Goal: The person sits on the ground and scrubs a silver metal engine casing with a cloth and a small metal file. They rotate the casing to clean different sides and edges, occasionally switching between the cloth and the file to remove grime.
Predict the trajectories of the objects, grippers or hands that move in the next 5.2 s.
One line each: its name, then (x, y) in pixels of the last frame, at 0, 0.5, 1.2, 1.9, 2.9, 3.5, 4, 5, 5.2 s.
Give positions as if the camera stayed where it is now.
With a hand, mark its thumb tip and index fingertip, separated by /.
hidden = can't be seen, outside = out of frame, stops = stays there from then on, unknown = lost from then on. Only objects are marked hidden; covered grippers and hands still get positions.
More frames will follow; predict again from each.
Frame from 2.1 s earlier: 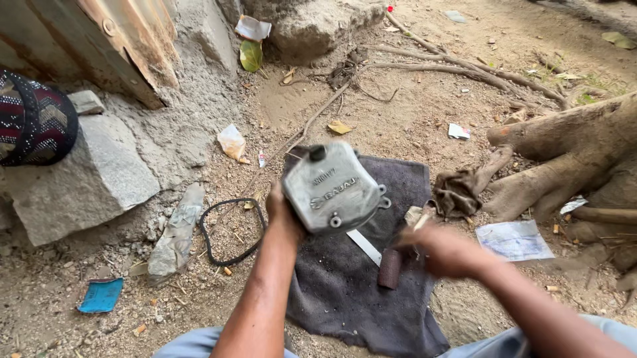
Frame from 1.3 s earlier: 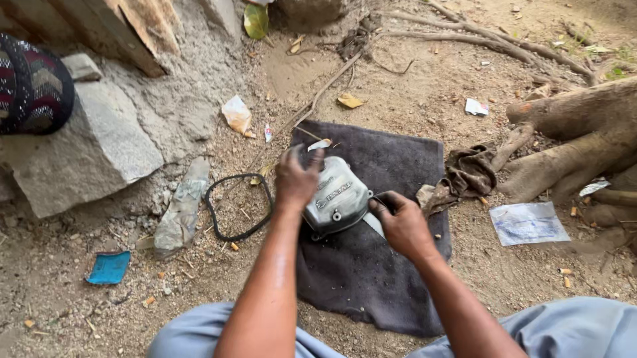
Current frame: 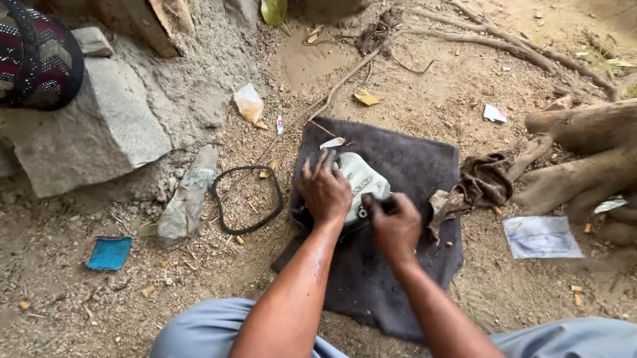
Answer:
silver metal engine casing: (355, 189) (357, 196) (357, 185) (357, 182) (350, 187) (357, 187) (353, 183) (354, 181) (356, 171)
folded reddish-brown sandpaper: (384, 205) (398, 176) (398, 182) (394, 185) (387, 182) hidden hidden (387, 211) (396, 197)
left hand: (338, 164)/(333, 150) (340, 178)/(335, 160) (334, 163)/(328, 153) (337, 161)/(325, 148) (334, 171)/(322, 157) (333, 169)/(320, 154) (340, 166)/(318, 155) (379, 200)/(331, 142) (375, 172)/(318, 136)
right hand: (367, 193)/(381, 196) (381, 173)/(390, 176) (397, 176)/(397, 180) (389, 178)/(392, 186) (383, 176)/(386, 184) (379, 205)/(382, 212) (381, 198)/(383, 204) (400, 196)/(389, 205) (409, 191)/(392, 188)

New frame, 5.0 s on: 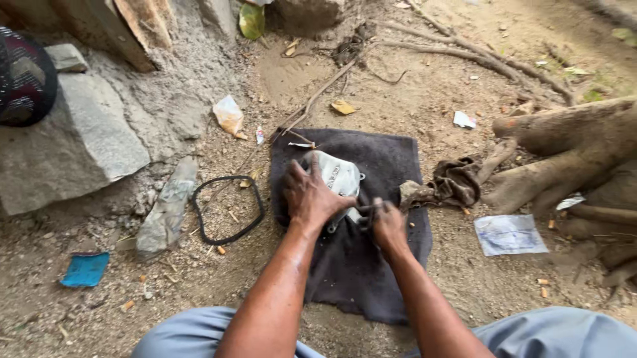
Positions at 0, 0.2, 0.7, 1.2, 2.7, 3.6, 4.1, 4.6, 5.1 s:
silver metal engine casing: (332, 184) (333, 174) (367, 194) (367, 195) (363, 203) (361, 201) (354, 207) (353, 211) (356, 218)
folded reddish-brown sandpaper: (366, 212) (374, 197) (397, 152) (400, 171) (375, 179) hidden hidden (361, 175) (363, 178)
left hand: (357, 201)/(309, 147) (350, 174)/(295, 142) (340, 163)/(343, 163) (341, 159)/(350, 181) (341, 162)/(353, 192) (336, 160)/(348, 187) (337, 160)/(344, 184) (341, 161)/(345, 183) (343, 164)/(349, 187)
right hand: (378, 197)/(368, 205) (385, 191)/(369, 189) (399, 141)/(391, 144) (393, 168)/(401, 158) (362, 177)/(359, 175) (361, 175)/(360, 172) (350, 172)/(351, 167) (351, 173)/(353, 172) (352, 171)/(359, 176)

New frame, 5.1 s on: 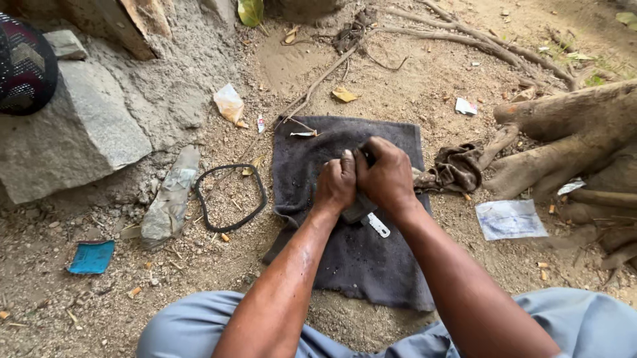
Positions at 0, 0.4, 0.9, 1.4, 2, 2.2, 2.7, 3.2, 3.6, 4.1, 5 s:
silver metal engine casing: (358, 199) (358, 188) (362, 191) (358, 192) (359, 188) (361, 187) (364, 185) (373, 179) (365, 188) stops
folded reddish-brown sandpaper: (366, 158) (381, 157) (375, 162) (365, 154) (378, 160) (377, 159) (390, 151) hidden hidden hidden hidden
right hand: (355, 151)/(362, 156) (364, 153)/(367, 158) (359, 162)/(365, 161) (356, 152)/(358, 156) (360, 160)/(362, 165) (362, 159)/(365, 160) (368, 151)/(370, 157) (389, 147)/(384, 142) (367, 160)/(365, 154) stops

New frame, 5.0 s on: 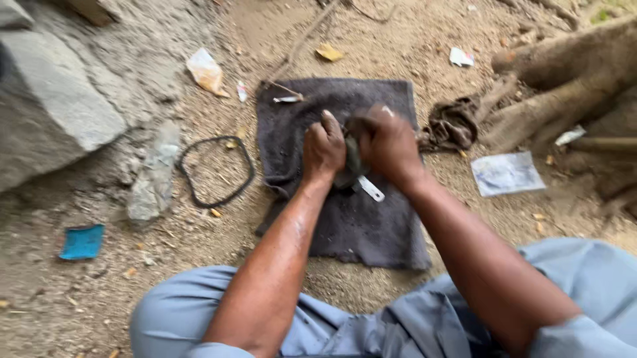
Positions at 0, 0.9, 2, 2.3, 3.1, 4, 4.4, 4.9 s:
silver metal engine casing: (352, 157) (352, 155) (366, 148) (361, 152) stops
right hand: (357, 125)/(354, 123) (369, 118)/(363, 117) (372, 111)/(371, 106) (367, 122)/(363, 114) (368, 126)/(367, 118) (378, 132)/(372, 121) (376, 132)/(372, 126) (373, 131)/(370, 124)

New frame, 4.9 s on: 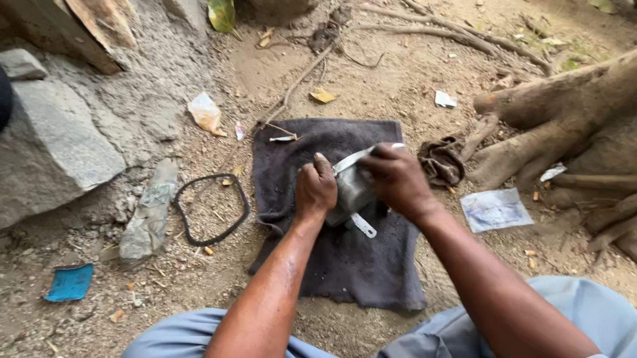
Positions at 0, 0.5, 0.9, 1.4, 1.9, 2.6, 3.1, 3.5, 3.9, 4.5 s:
silver metal engine casing: (353, 186) (356, 183) (344, 185) (339, 167) (343, 159) (352, 158) (346, 141) (365, 164) (338, 144) (304, 112)
dirty brown rag: (441, 162) (441, 162) (441, 162) (438, 171) (371, 150) (378, 146) (369, 177) (449, 110) (407, 167) (380, 174)
left hand: (321, 153)/(330, 180) (320, 149)/(329, 176) (316, 148)/(325, 173) (308, 136)/(316, 158) (340, 144)/(343, 159) (339, 146)/(344, 168) (292, 140)/(303, 162) (306, 138)/(323, 137) (274, 145)/(298, 132) (246, 131)/(273, 106)
right hand: (364, 169)/(361, 163) (367, 162)/(365, 154) (349, 183)/(343, 172) (440, 170)/(447, 152) (347, 172)/(348, 152) (349, 193)/(353, 157) (407, 153)/(400, 151) (442, 129)/(416, 118) (407, 144)/(395, 143) (373, 174)/(368, 163)

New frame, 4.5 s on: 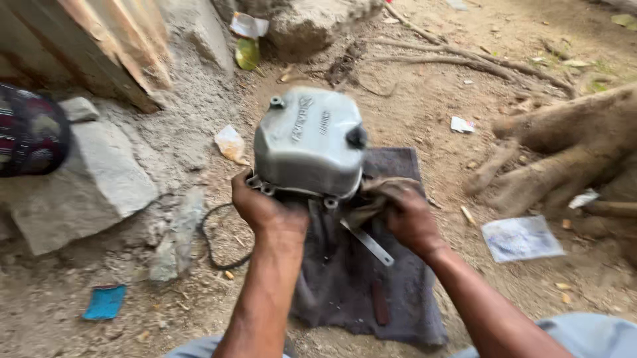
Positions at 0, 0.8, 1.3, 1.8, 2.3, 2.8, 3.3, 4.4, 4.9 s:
silver metal engine casing: (309, 142) (375, 171) (327, 177) (315, 181) (320, 177) (328, 181) (330, 181) (325, 180) (320, 177)
flat metal file blade: (368, 243) (368, 243) (347, 231) (330, 218) (309, 218) (315, 214) (314, 213) (309, 209) (311, 220)
dirty brown rag: (383, 199) (428, 213) (436, 217) stops
left hand: (254, 162)/(280, 138) (296, 167)/(336, 149) (280, 157)/(317, 152) (268, 165)/(300, 160) (279, 162)/(309, 166) (291, 165)/(319, 174) (295, 163)/(321, 183) (285, 161)/(315, 172) (275, 154)/(308, 157)
right hand: (380, 197)/(375, 186) (412, 168)/(403, 158) (358, 231)/(361, 222) (361, 226)/(355, 208) (334, 235)/(327, 199) (338, 227)/(334, 194) (336, 226)/(336, 194) (332, 224)/(338, 190) (337, 231)/(332, 196)

